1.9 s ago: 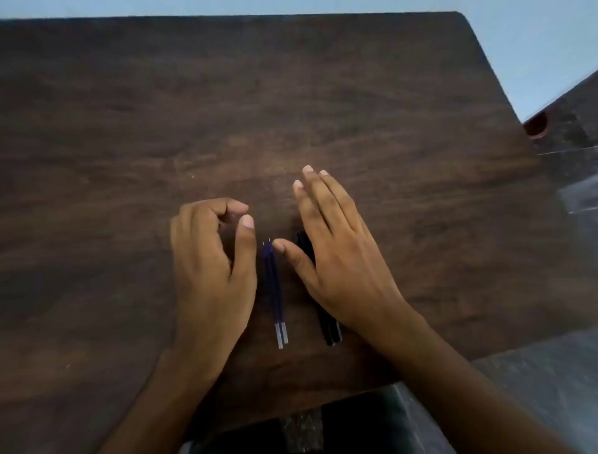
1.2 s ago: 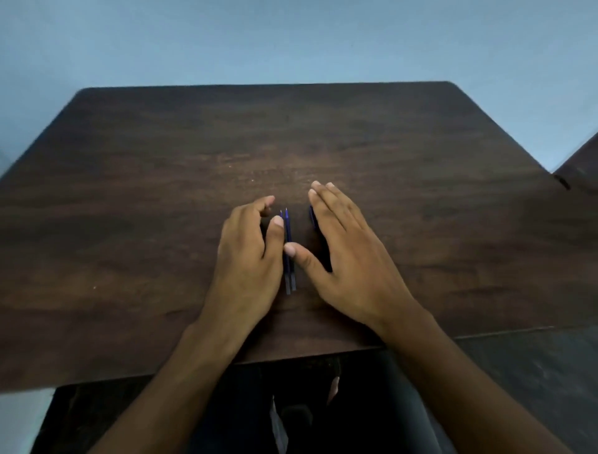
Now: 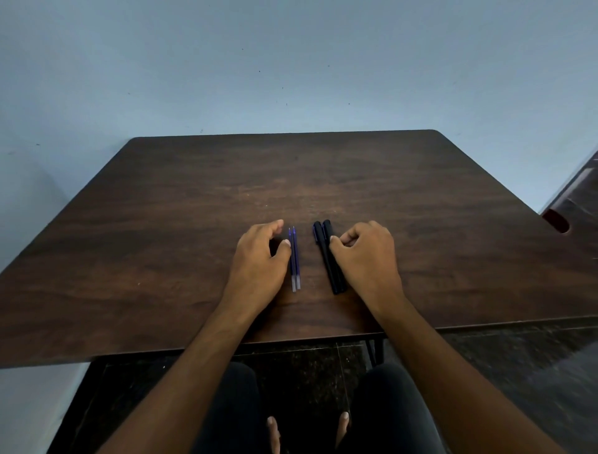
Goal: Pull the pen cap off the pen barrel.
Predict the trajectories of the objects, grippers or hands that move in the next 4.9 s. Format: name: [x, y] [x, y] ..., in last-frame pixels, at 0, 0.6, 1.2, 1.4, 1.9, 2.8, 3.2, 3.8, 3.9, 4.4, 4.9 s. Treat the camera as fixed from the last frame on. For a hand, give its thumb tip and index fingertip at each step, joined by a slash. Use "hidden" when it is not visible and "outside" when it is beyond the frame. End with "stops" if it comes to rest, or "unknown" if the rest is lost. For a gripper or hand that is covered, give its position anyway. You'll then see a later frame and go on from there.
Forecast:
black pen barrel: [338, 270] [338, 270] [343, 270] [346, 270] [340, 250] [318, 230] [318, 230] [323, 235] [327, 241] [329, 247] [329, 250]
black pen cap: [328, 229] [328, 229] [336, 229] [335, 228] [324, 215] [285, 199] [283, 198] [276, 194] [262, 191] [264, 238] [263, 246]
left hand: [284, 240]/[280, 217] [284, 240]/[280, 217] [284, 239]/[279, 217] [283, 239]/[280, 216] [296, 215]/[299, 203] [298, 199]/[300, 207] [296, 198]/[296, 204] [286, 193]/[280, 201] [272, 187]/[268, 197] [276, 238]/[263, 240] [274, 226]/[259, 245]
right hand: [335, 237]/[341, 254] [330, 239]/[340, 251] [332, 238]/[349, 261] [332, 237]/[348, 261] [329, 231]/[337, 256] [306, 211]/[300, 219] [304, 210]/[300, 208] [315, 219]/[312, 248] [318, 223]/[315, 253] [317, 232]/[313, 257] [316, 234]/[312, 258]

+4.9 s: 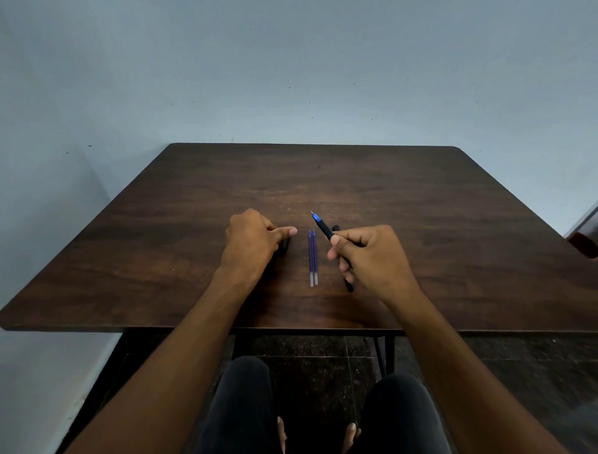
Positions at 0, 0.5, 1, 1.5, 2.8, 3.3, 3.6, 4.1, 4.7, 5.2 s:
black pen barrel: [347, 248] [342, 264] [338, 261] [337, 262] [337, 263] [335, 264] [337, 263] [338, 262] [346, 266] [344, 270]
black pen grip section with blue tip: [322, 225] [311, 225] [310, 223] [307, 221] [305, 223] [300, 223] [304, 222] [298, 220] [272, 244] [278, 256]
left hand: [296, 226]/[282, 243] [307, 224]/[317, 216] [314, 215]/[311, 225] [316, 217]/[308, 220] [309, 219]/[317, 213] [311, 213]/[302, 222] [307, 222]/[312, 213] [308, 213]/[300, 223] [289, 239]/[274, 240] [292, 262]/[272, 254]
right hand: [335, 234]/[330, 256] [326, 236]/[315, 247] [323, 236]/[312, 242] [321, 235]/[311, 244] [321, 238]/[308, 241] [315, 240]/[306, 236] [319, 238]/[310, 233] [318, 238]/[312, 234] [324, 237]/[319, 240] [329, 233]/[324, 239]

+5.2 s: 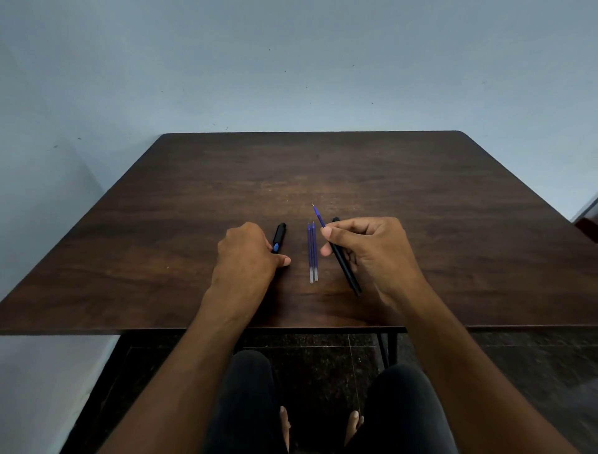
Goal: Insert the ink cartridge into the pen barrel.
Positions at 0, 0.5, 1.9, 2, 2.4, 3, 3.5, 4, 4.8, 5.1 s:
black pen barrel: [345, 266] [341, 268] [312, 263] [309, 262] [306, 244] [304, 243] [336, 245] [356, 242] [380, 244] [374, 245]
black pen grip section with blue tip: [276, 251] [278, 254] hidden hidden hidden hidden hidden [278, 264] stops
blue ink cartridge: [320, 219] [315, 221] [325, 216] [329, 215] [340, 216] [374, 201] [403, 245] [430, 247] [435, 236] [433, 236]
left hand: [291, 257]/[269, 249] [291, 257]/[271, 248] [322, 234]/[316, 232] [326, 243]/[317, 232] [318, 242]/[313, 229] [320, 243]/[317, 231] [353, 240]/[349, 232] [375, 238]/[372, 229] [398, 241]/[395, 233] [393, 241]/[390, 233]
right hand: [328, 227]/[323, 233] [325, 231]/[320, 235] [320, 228]/[319, 231] [321, 227]/[321, 231] [335, 220]/[328, 230] [384, 187]/[377, 198] [389, 222]/[396, 237] [408, 227]/[418, 236] [420, 235]/[431, 244] [420, 235]/[433, 244]

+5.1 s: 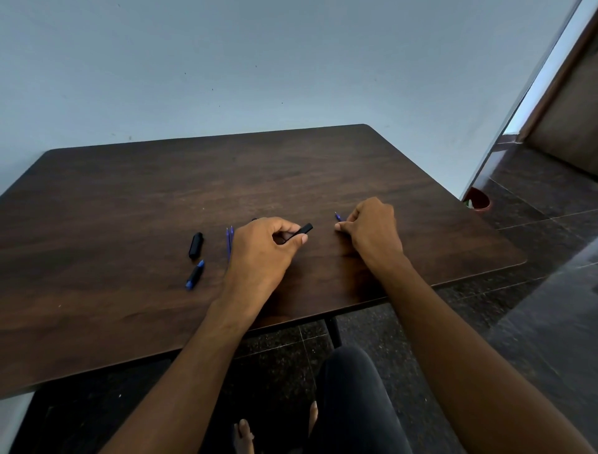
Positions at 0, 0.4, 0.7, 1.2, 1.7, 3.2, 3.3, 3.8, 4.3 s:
black pen barrel: [288, 240] [269, 235] [243, 233] [183, 245] [178, 259] stops
blue ink cartridge: [342, 223] [345, 233] [336, 219] [343, 238] stops
blue ink cartridge: [233, 239] [233, 239] [233, 239] [233, 239] [233, 239] [232, 205] [227, 207] [204, 222] [191, 236]
left hand: [304, 233]/[301, 226] [283, 230]/[279, 221] [256, 227]/[250, 217] [193, 237]/[188, 228] [190, 248]/[184, 239] [189, 258]/[186, 245] stops
right hand: [334, 223]/[347, 230] [329, 224]/[347, 229] [326, 221]/[344, 227] [252, 217]/[260, 222] [236, 238]/[247, 233] [251, 202]/[250, 208] [247, 205]/[245, 211] [217, 230]/[217, 236] [207, 229]/[213, 235]

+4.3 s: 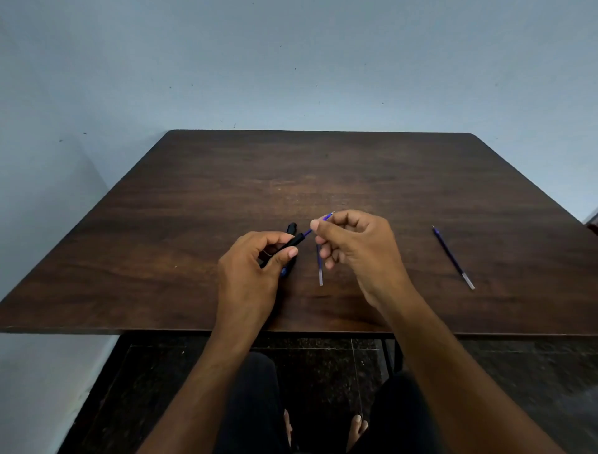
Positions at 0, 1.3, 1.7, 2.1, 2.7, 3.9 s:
black pen barrel: [281, 251] [263, 246] [263, 247] [270, 248] stops
black pen grip section with blue tip: [288, 267] [287, 268] [300, 253] [348, 210] [338, 209] [309, 228]
blue ink cartridge: [312, 228] [292, 222] [292, 221] [301, 227] [303, 231] hidden
left hand: [292, 250]/[288, 235] [275, 242]/[271, 231] [277, 244]/[272, 232] [283, 247]/[278, 235] [285, 249]/[281, 238] [287, 251]/[282, 238]
right hand: [315, 222]/[317, 229] [281, 249]/[309, 256] [295, 253]/[310, 266] [337, 217]/[331, 216] [330, 216]/[323, 219] [304, 236]/[298, 238]

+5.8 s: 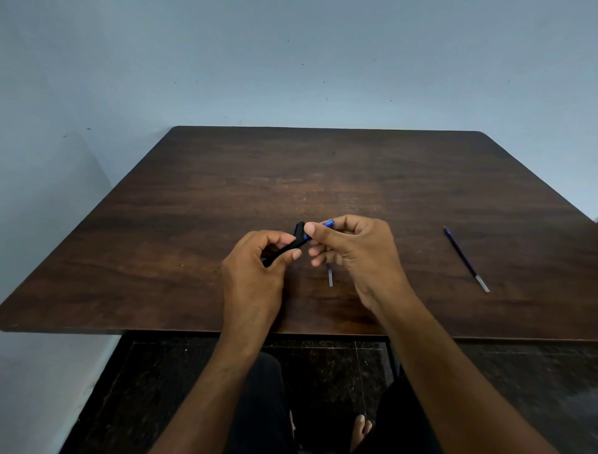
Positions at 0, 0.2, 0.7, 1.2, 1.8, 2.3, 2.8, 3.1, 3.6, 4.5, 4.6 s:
black pen barrel: [283, 251] [284, 251] [284, 251] [283, 252] [284, 253] [283, 253] [282, 253] [282, 253] [279, 252] [270, 245] [270, 245]
black pen grip section with blue tip: [319, 230] [319, 231] [319, 231] [319, 232] [319, 234] [317, 234] [316, 232] [315, 231] [309, 227] [283, 213] [283, 213]
left hand: [296, 252]/[292, 238] [296, 251]/[292, 239] [296, 252]/[292, 239] [298, 253]/[293, 240] [298, 254]/[293, 241] [296, 255]/[292, 242] [297, 254]/[293, 241] [297, 254]/[293, 242] [293, 253]/[288, 243] [279, 237]/[273, 231] [279, 236]/[273, 230]
right hand: [310, 228]/[315, 234] [308, 231]/[315, 225] [313, 235]/[316, 224] [318, 235]/[318, 222] [316, 232]/[318, 230] [314, 227]/[317, 231] [315, 227]/[317, 228] [316, 230]/[315, 226] [314, 223]/[312, 220] [283, 230]/[300, 226] [287, 233]/[298, 227]

